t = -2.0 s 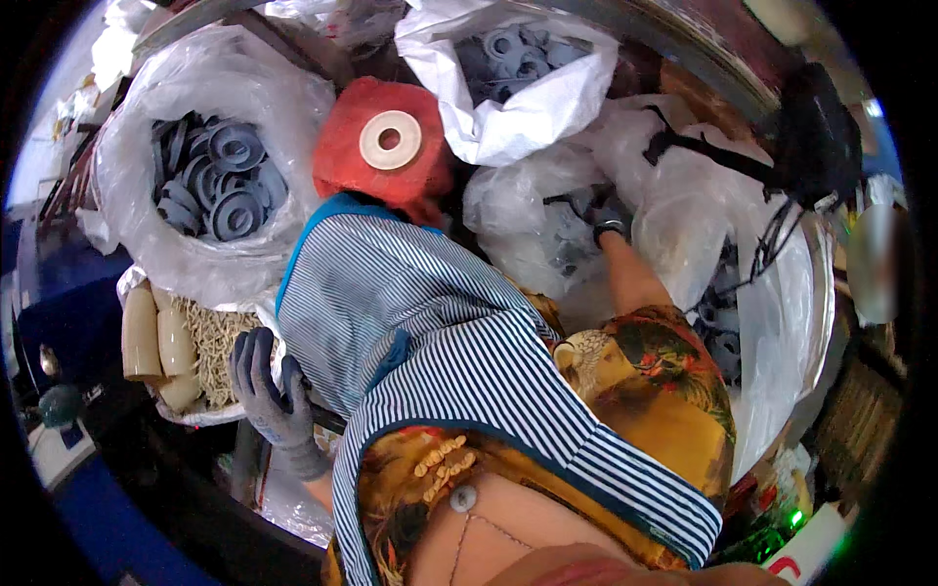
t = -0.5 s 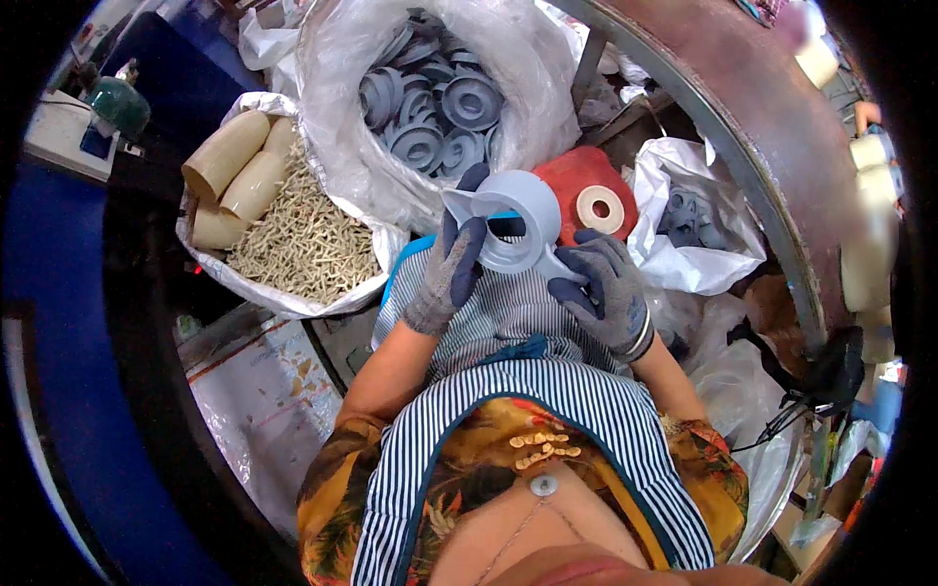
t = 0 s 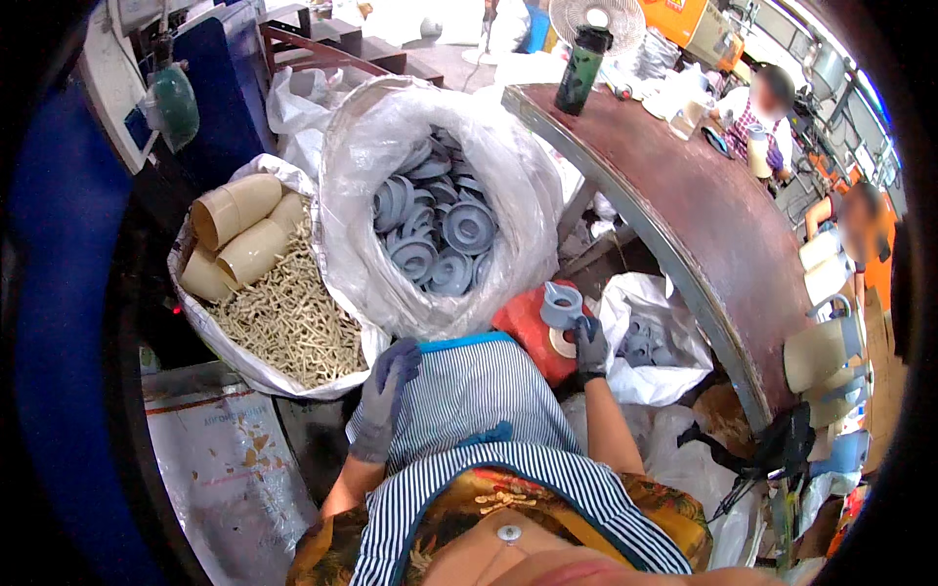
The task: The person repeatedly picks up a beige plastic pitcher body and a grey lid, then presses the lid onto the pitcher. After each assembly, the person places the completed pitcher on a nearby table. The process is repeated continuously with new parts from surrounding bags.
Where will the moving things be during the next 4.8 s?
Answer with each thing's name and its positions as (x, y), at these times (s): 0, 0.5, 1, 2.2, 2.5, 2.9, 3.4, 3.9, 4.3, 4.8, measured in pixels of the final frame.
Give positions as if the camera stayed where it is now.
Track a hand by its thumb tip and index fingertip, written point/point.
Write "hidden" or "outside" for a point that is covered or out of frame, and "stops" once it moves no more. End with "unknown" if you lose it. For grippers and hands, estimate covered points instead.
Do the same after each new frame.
grey pitcher top with handle: (561, 305) (561, 307) (552, 309) (552, 309) (552, 309) (552, 309) (552, 309) (551, 303) (546, 282) (468, 327)
beige plastic pitcher body: hidden hidden (193, 477) (387, 381) (426, 358) (430, 386) (428, 383) (417, 396) (455, 405) (463, 405)
small beige plastic sprue: hidden hidden hidden (360, 371) (404, 335) (428, 376) (317, 310) hidden hidden hidden
left hand: (398, 359)/(405, 344) (284, 382)/(286, 368) (234, 447)/(216, 458) (381, 411)/(318, 368) (448, 397)/(430, 356) (447, 423)/(436, 405) (301, 293)/(308, 282) (376, 330)/(397, 307) (443, 346)/(456, 341) (424, 317)/(462, 330)
right hand: (580, 322)/(586, 320) (570, 318)/(595, 298) (492, 327)/(494, 302) (411, 426)/(397, 326) (437, 410)/(463, 333) (439, 436)/(446, 352) (439, 431)/(458, 335) (544, 324)/(567, 290) (581, 294)/(571, 292) (505, 313)/(500, 330)

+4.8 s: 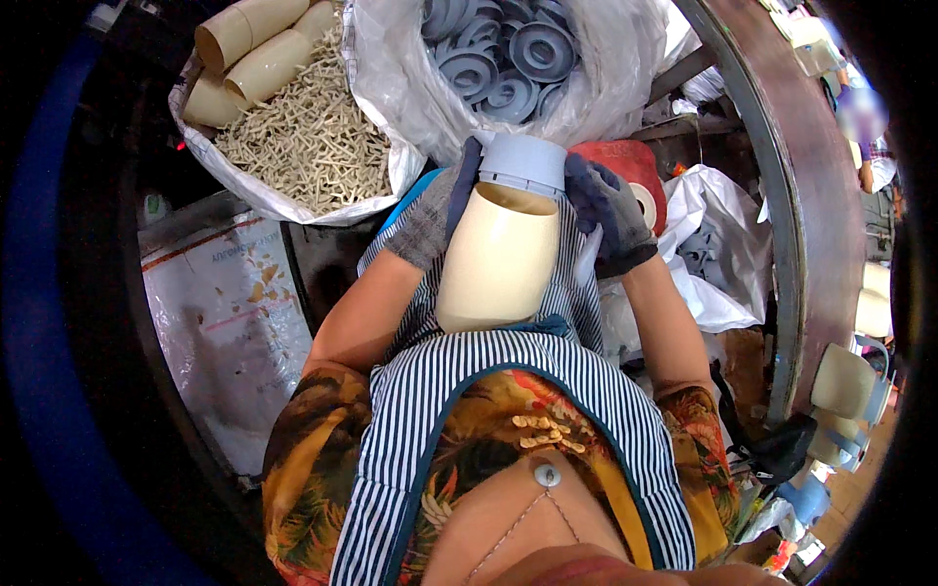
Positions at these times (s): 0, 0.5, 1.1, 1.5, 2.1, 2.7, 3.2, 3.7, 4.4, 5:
grey pitcher top with handle: (523, 164) (526, 179) (516, 188) (496, 182) (664, 162) (674, 175) (688, 154) (328, 138) (350, 204) (349, 206)
beige plastic pitcher body: (498, 259) (498, 262) (500, 268) (492, 266) (656, 202) (656, 207) (659, 215) (400, 121) (421, 144) (431, 183)
cream and brown ring tool: (640, 207) (640, 207) (640, 207) (637, 200) (759, 249) (748, 128) (687, 265) (652, 203) stops
left hand: (471, 140)/(516, 166) (488, 179)/(503, 162) (519, 192)/(514, 181) (483, 206)/(481, 174) (658, 203)/(668, 136) (662, 220)/(672, 139) (730, 188)/(721, 153) (326, 105)/(326, 76) (341, 130)/(362, 116) (322, 175)/(325, 172)
right hand: (577, 160)/(565, 179) (572, 176)/(568, 185) (561, 199)/(570, 196) (610, 198)/(646, 173) (761, 248)/(787, 226) (757, 123)/(763, 105) (698, 252)/(708, 239) (586, 224)/(615, 206) (605, 321)/(607, 324) (534, 87)/(544, 51)

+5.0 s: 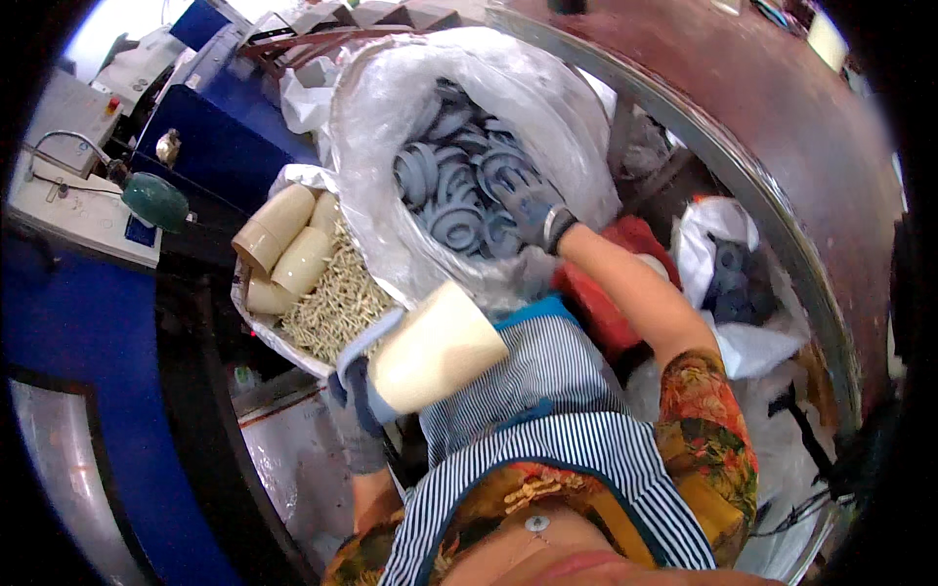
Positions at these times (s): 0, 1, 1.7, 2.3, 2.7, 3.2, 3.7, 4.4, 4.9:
grey pitcher top with handle: (369, 393) (392, 410) (387, 396) (578, 353) hidden hidden hidden hidden hidden
beige plastic pitcher body: (437, 349) (458, 362) (483, 379) (539, 463) (838, 146) hidden hidden hidden hidden
round grey pitcher base: (507, 176) (571, 335) (574, 350) (746, 255) (813, 202) hidden hidden hidden hidden
green water bottle: (567, 4) (567, 4) (567, 4) (567, 4) (567, 4) (567, 4) (567, 4) (870, 205) hidden
left hand: (352, 368)/(357, 362) (381, 377)/(383, 363) (398, 396)/(393, 372) (538, 443)/(561, 393) (524, 287)/(519, 267) (509, 278)/(504, 273) (439, 290)/(437, 267) (510, 262)/(510, 185) (607, 385)/(609, 251)
right hand: (498, 222)/(492, 183) (581, 343)/(577, 303) (547, 357)/(538, 321) (587, 442)/(627, 375) (875, 165)/(874, 158) (781, 176)/(794, 163) outside (877, 228)/(866, 138) unknown

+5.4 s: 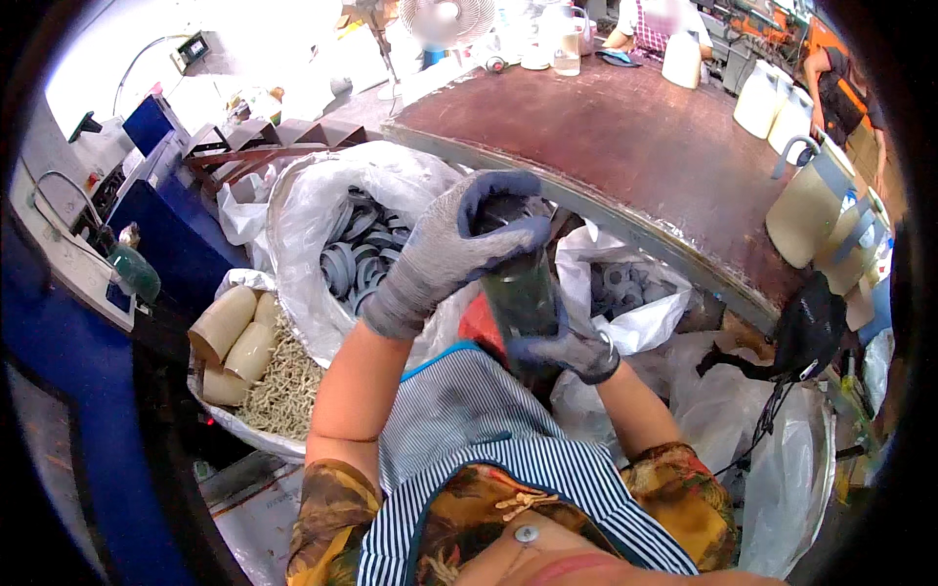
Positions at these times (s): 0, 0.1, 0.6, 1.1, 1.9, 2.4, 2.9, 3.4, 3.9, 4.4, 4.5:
green water bottle: (520, 293) (519, 277) (533, 297) (491, 306) (438, 75) (432, 77) (424, 80) (417, 83) stops
black bottle cap: (509, 217) (500, 208) (641, 363) hidden hidden (513, 240) (563, 259) (620, 282) (485, 113) hidden hidden
left hand: (534, 233)/(519, 174) (524, 229)/(496, 173) (549, 365)/(583, 276) (576, 441)/(598, 395) (367, 376)/(363, 363) (352, 372)/(352, 356) (368, 392)/(366, 371) (360, 388)/(356, 370) (319, 478)/(311, 471) (319, 506)/(295, 524) (315, 486)/(282, 499)
right hand: (520, 347)/(514, 282) (505, 322)/(520, 260) (515, 346)/(525, 281) (490, 356)/(498, 298) (424, 89)/(455, 73) (577, 243)/(565, 262) (632, 366)/(665, 362) (647, 345)/(650, 274) (495, 111)/(505, 84) unknown

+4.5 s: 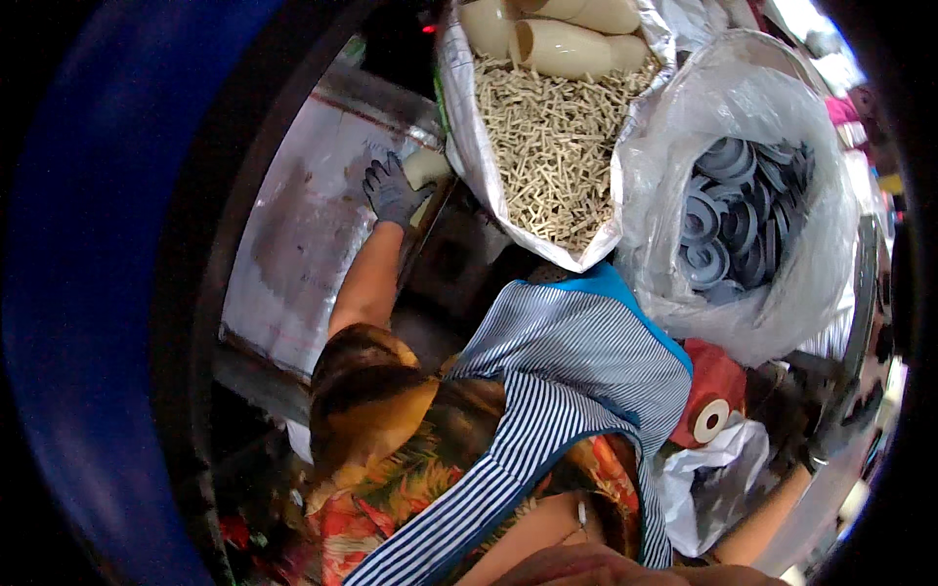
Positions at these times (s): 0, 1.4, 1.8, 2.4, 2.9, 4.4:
beige plastic pitcher body: (424, 170) (609, 386) (643, 379) (584, 333) (580, 349) (600, 373)
left hand: (428, 191)/(384, 159) (677, 410)/(671, 386) (620, 191)/(620, 138) (658, 262)/(665, 270) (657, 292)/(659, 296) (641, 311)/(649, 298)
right hand: (852, 382)/(867, 374) (590, 432)/(658, 361) (622, 440)/(697, 354) (611, 510)/(607, 502) (545, 456)/(547, 448) (626, 448)/(650, 427)

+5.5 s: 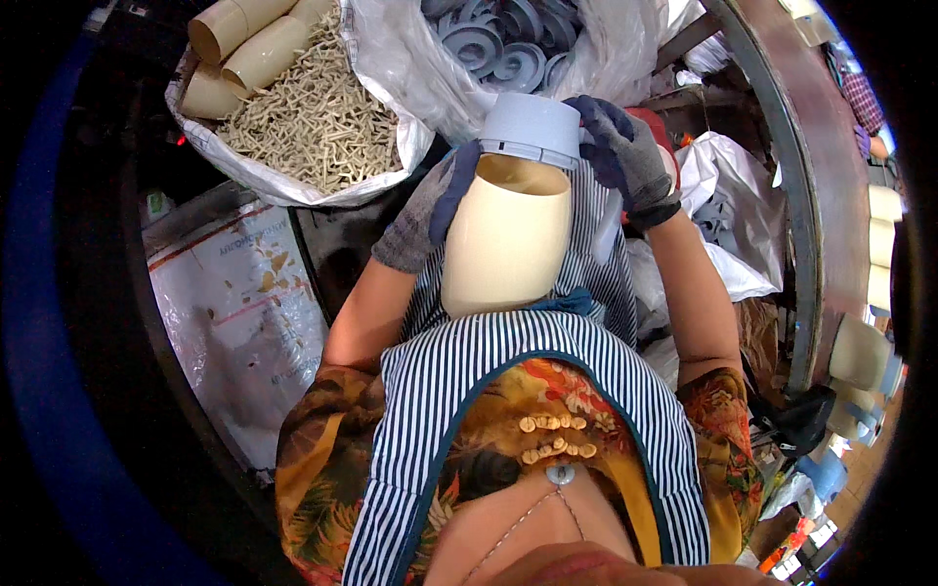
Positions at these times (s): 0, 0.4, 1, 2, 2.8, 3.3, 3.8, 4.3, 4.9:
cream and brown ring tool: (667, 170) (667, 170) (667, 170) (846, 211) (718, 220) (655, 174) stops
beige plastic pitcher body: (507, 237) (505, 238) (507, 250) (652, 168) (648, 111) (354, 123) (389, 127) (478, 157) (485, 179)
grey pitcher top with handle: (531, 132) (530, 142) (522, 158) (686, 127) (714, 96) (292, 188) (314, 201) (378, 211) (374, 225)
round grey pitcher base: hidden hidden hidden hidden hidden (555, 79) (579, 129) (600, 181) (606, 162)
left hand: (485, 166)/(497, 151) (470, 134)/(503, 139) (529, 179)/(521, 138) (673, 166)/(682, 97) (749, 142)/(740, 103) (282, 158)/(274, 151) (305, 184)/(293, 157) (359, 183)/(359, 157) (349, 175)/(380, 166)
right hand: (583, 123)/(568, 103) (580, 124)/(568, 111) (574, 149)/(568, 124) (762, 172)/(784, 148) (729, 204)/(735, 191) (549, 81)/(555, 56) (572, 139)/(582, 101) (605, 189)/(607, 157) (612, 164)/(614, 126)

